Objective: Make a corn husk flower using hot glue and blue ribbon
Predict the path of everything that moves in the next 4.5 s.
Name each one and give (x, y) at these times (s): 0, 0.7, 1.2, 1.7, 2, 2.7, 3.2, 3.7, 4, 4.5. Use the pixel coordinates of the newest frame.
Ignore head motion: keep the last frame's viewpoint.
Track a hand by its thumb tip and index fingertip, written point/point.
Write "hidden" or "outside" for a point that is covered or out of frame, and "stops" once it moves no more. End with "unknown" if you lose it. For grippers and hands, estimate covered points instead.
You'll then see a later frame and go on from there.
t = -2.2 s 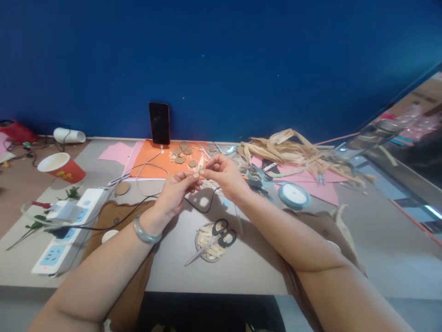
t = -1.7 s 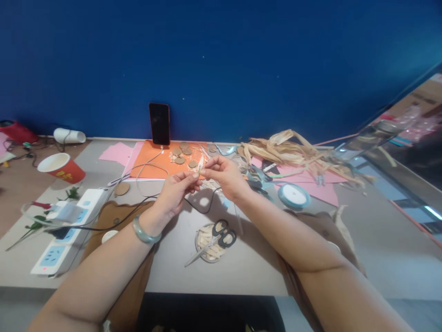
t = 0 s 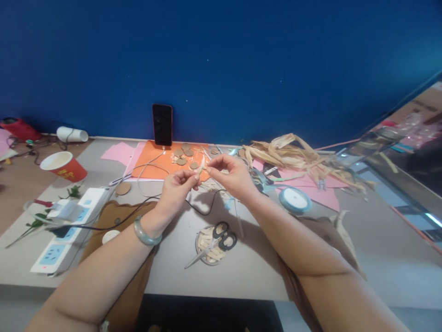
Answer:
corn husk petal on small cardboard disc: (200, 169) (204, 174) (203, 176) (204, 177) (204, 176) (204, 179) (203, 176) (203, 177) (202, 177) (201, 174)
right hand: (207, 168)/(210, 168) (207, 174)/(208, 175) (208, 175)/(209, 177) (209, 176)/(209, 178) (208, 172)/(209, 176) (209, 180)/(210, 182) (207, 173)/(207, 176) (208, 177)/(208, 179) (207, 177)/(208, 179) (203, 172)/(205, 174)

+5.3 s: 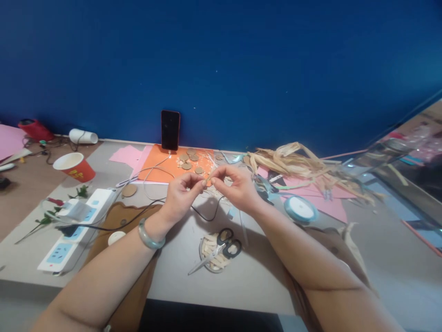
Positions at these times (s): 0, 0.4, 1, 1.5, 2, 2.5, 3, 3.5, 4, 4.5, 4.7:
left hand: (205, 182)/(204, 183) (207, 182)/(205, 184) (205, 181)/(204, 183) (211, 185)/(208, 185) (214, 188)/(210, 190) (213, 187)/(210, 193) (210, 184)/(208, 188) (208, 182)/(207, 186) (207, 181)/(206, 186) (210, 184)/(210, 190) (210, 184)/(212, 189)
right hand: (213, 178)/(213, 181) (211, 178)/(212, 180) (211, 177)/(212, 180) (215, 179)/(215, 182) (218, 183)/(219, 187) (216, 184)/(217, 188) (212, 181)/(221, 174) (209, 182)/(210, 182) (209, 180)/(208, 183) (211, 177)/(215, 183) (212, 175)/(217, 182)

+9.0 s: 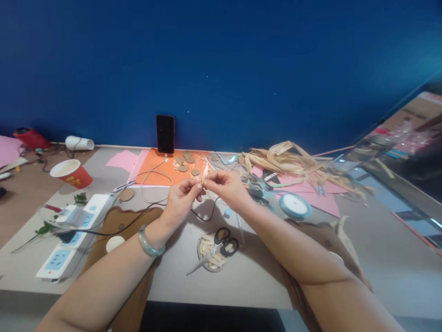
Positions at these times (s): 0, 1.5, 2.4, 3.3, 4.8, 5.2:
right hand: (203, 182)/(205, 185) (203, 181)/(208, 186) (208, 173)/(211, 174) (210, 178)/(207, 177) (212, 183)/(207, 185) (212, 184)/(206, 186)

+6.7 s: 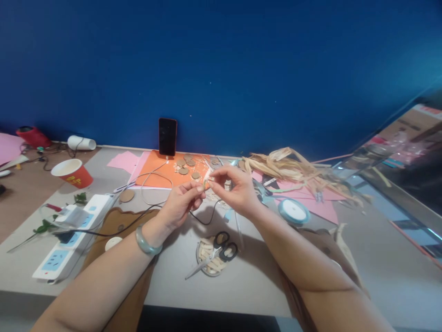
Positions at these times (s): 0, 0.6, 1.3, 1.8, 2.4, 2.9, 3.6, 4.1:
corn husk petal on small cardboard disc: (207, 180) (207, 182) (206, 182) (204, 179) (204, 179) (202, 178) (191, 172) (189, 172)
black hot glue gun with glue stick: (237, 219) (237, 219) (237, 219) (237, 219) (237, 219) (237, 219) (237, 198) (247, 174)
left hand: (204, 186)/(203, 191) (206, 188)/(205, 193) (206, 187)/(205, 195) (204, 185)/(203, 193) (205, 186)/(203, 192) (201, 184)/(200, 191) (194, 179)/(192, 183) (191, 177)/(190, 182)
right hand: (211, 182)/(211, 178) (208, 181)/(210, 183) (208, 181)/(211, 184) (202, 185)/(203, 185) (202, 185)/(206, 186) (204, 182)/(204, 181) (247, 200)/(243, 193) (248, 182)/(248, 175)

